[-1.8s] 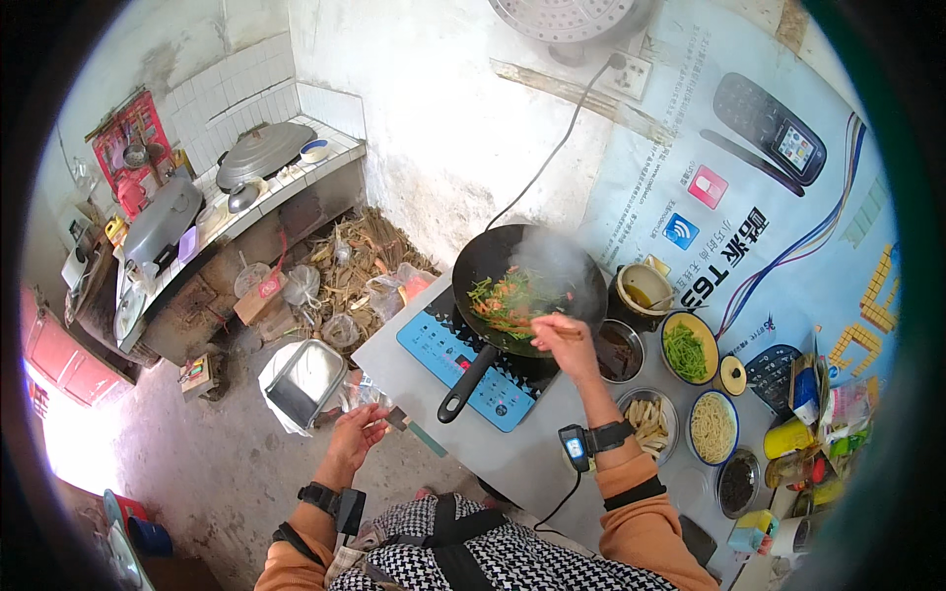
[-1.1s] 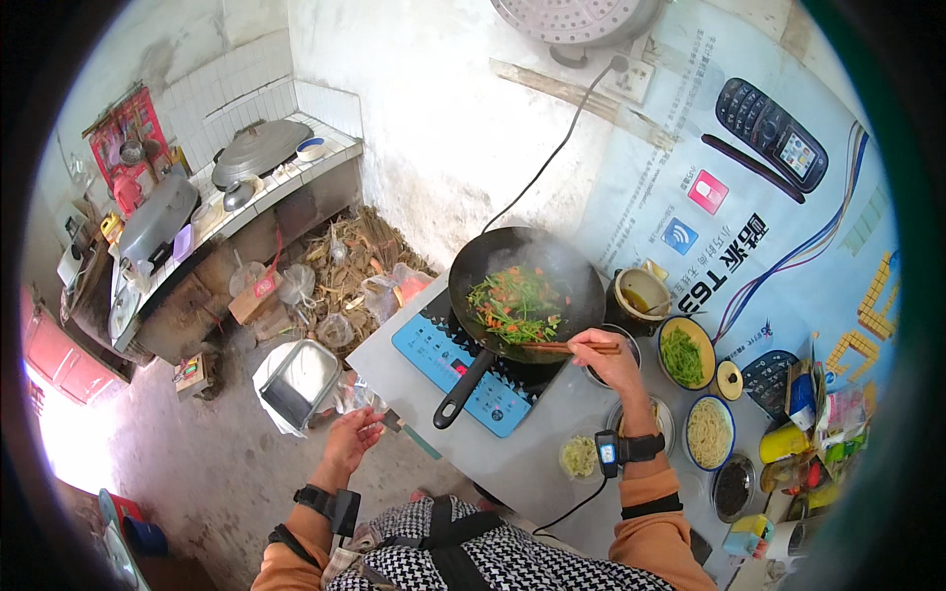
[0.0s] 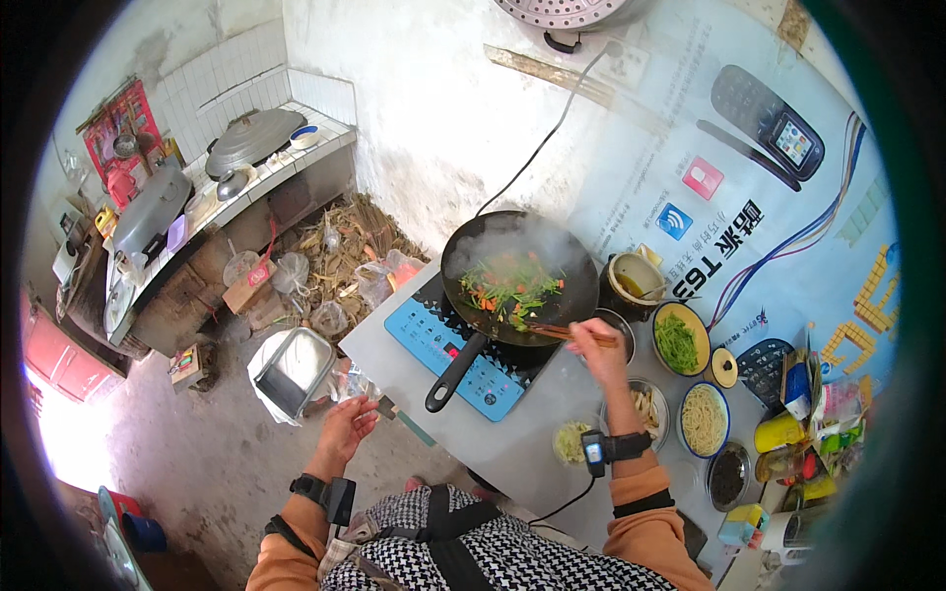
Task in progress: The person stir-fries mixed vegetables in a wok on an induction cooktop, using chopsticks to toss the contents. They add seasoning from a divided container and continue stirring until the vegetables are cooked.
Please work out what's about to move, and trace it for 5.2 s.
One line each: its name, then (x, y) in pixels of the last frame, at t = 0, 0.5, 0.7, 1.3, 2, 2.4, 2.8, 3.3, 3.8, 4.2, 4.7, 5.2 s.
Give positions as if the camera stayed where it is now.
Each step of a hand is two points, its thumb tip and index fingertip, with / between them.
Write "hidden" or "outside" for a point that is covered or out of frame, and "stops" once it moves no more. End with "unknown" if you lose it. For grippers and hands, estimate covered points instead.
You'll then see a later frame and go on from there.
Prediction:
wooden chopsticks: (569, 335) (552, 323) (539, 304) (533, 279) (553, 324) (592, 311) (581, 326) (568, 308) (520, 317) (515, 327) (524, 343) (524, 343)
left hand: (354, 400)/(366, 399) (355, 401)/(366, 398) (352, 404)/(363, 403) (351, 406)/(361, 404) (352, 404)/(363, 402) (349, 403)/(358, 399) (353, 398)/(362, 396) (340, 400)/(350, 398) (336, 400)/(345, 399) (334, 396)/(342, 394) (364, 403)/(372, 401) (331, 481)/(339, 475)
right hand: (576, 324)/(574, 334) (554, 322)/(551, 321) (547, 311)/(548, 309) (536, 267)/(533, 267) (562, 319)/(556, 317) (605, 315)/(603, 310) (591, 328)/(585, 322) (561, 301)/(559, 296) (524, 326)/(524, 319) (515, 338)/(519, 330) (578, 439)/(581, 414) (541, 502)/(538, 492)

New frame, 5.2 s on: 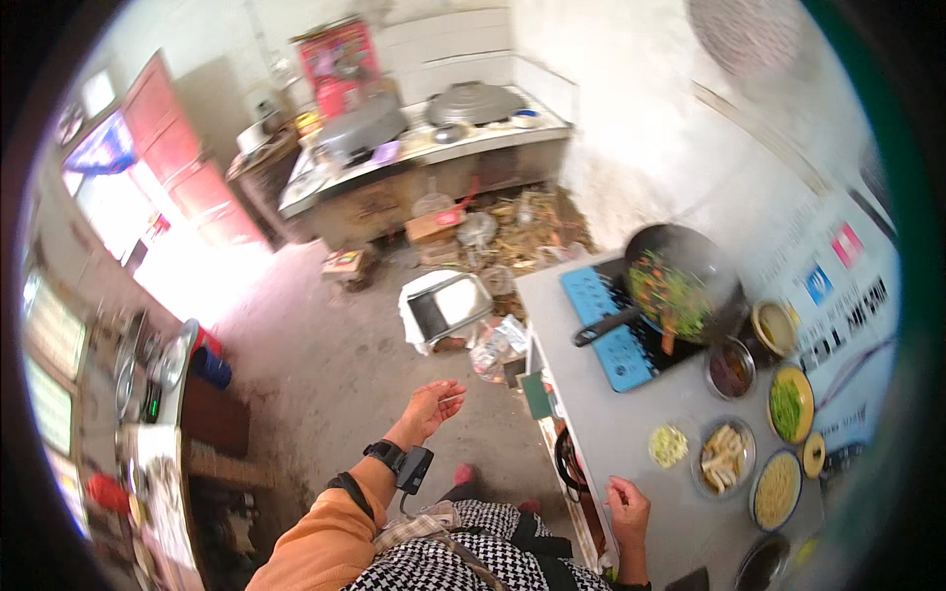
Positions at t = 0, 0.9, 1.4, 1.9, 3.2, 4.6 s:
left hand: (445, 384)/(454, 384) (243, 500)/(247, 495) (230, 517)/(231, 514) (226, 511)/(224, 512) (194, 360)/(192, 363) (207, 254)/(208, 254)
right hand: (611, 489)/(613, 480) (386, 435)/(384, 430) (347, 404)/(346, 401) (307, 387)/(306, 387) (283, 281)/(285, 281) (287, 216)/(289, 217)

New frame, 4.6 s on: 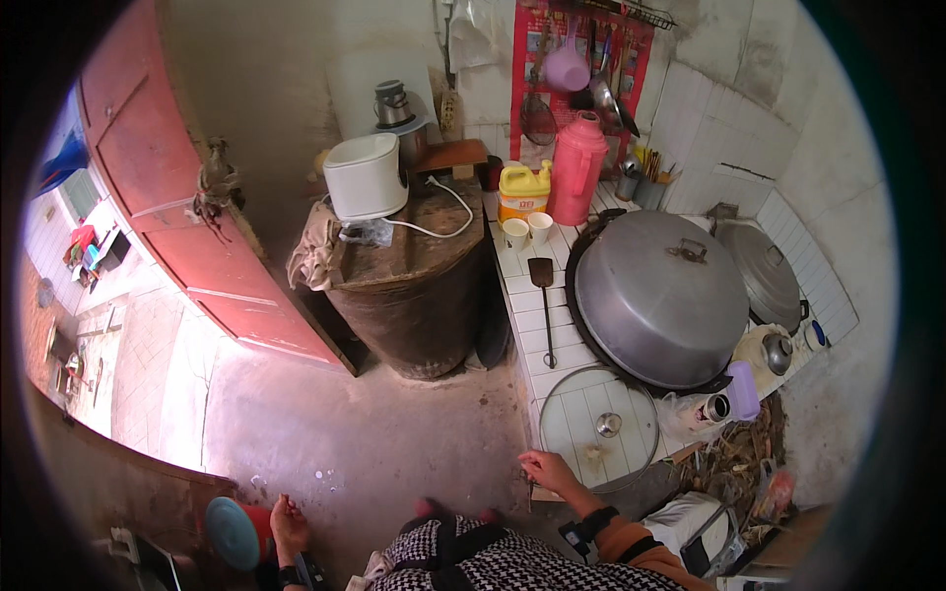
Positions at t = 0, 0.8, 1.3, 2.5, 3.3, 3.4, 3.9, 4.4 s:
white paper cup: (540, 226) (540, 226) (540, 226) (540, 226) (551, 240) (552, 246) (537, 396) (447, 577)
left hand: (280, 493)/(284, 498) (277, 352)/(280, 364) (261, 355)/(266, 356) (258, 347)/(264, 348) (287, 306)/(286, 305) (294, 300)/(295, 299) (288, 277)/(293, 278) (382, 277)/(388, 287)
right hand: (522, 466)/(519, 460) (489, 413)/(489, 411) (483, 356)/(483, 353) (511, 306)/(510, 300) (551, 266)/(554, 260) (552, 274)/(556, 268) (524, 427)/(534, 424) (427, 565)/(433, 571)

